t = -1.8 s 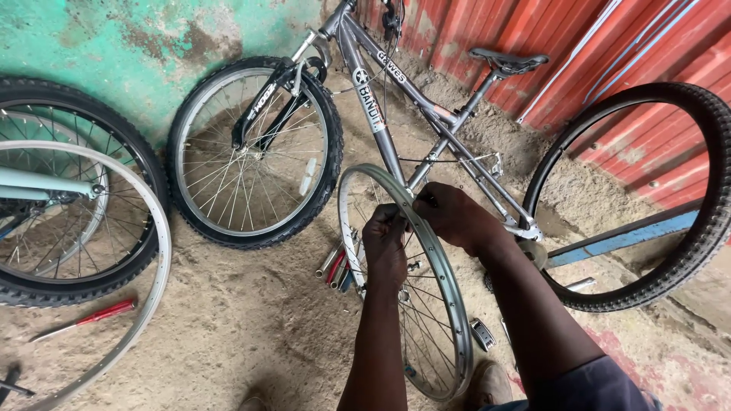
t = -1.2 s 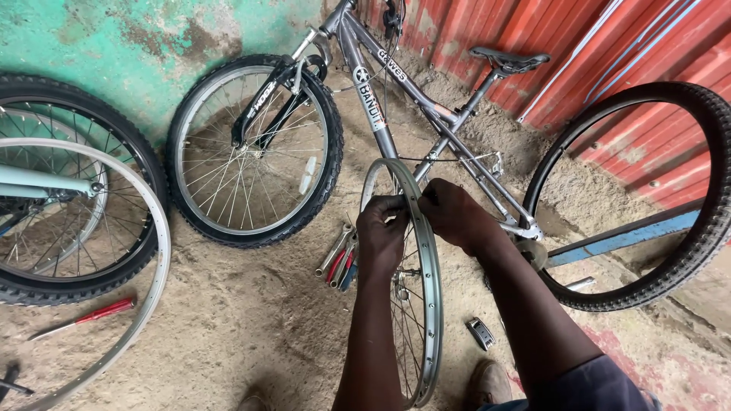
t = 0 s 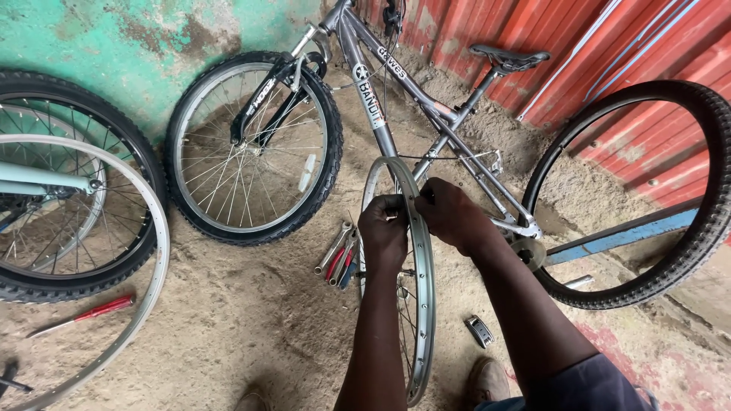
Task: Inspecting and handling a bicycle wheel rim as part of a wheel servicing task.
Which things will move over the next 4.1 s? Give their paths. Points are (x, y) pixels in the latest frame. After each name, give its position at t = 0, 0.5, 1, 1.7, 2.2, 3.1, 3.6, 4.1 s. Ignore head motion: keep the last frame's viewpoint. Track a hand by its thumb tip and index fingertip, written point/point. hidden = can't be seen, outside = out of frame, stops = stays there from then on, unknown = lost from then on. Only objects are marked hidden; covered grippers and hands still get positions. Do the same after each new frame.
silver spoked bicycle wheel without tire: (407, 277) (412, 277) (400, 275) (404, 275) (401, 276) (398, 275) (404, 275) (389, 284)
left hand: (417, 201)/(411, 203) (425, 207)/(419, 209) (392, 200)/(393, 199) (401, 209)/(402, 205) (394, 214)/(400, 205) (392, 220)/(396, 198) (404, 202)/(397, 201) (391, 220)/(393, 204)
right hand: (424, 205)/(426, 203) (432, 200)/(432, 189) (443, 177)/(431, 183) (393, 223)/(420, 235) (391, 219)/(420, 232) (391, 219)/(416, 232) (401, 203)/(425, 210) (432, 196)/(420, 200)

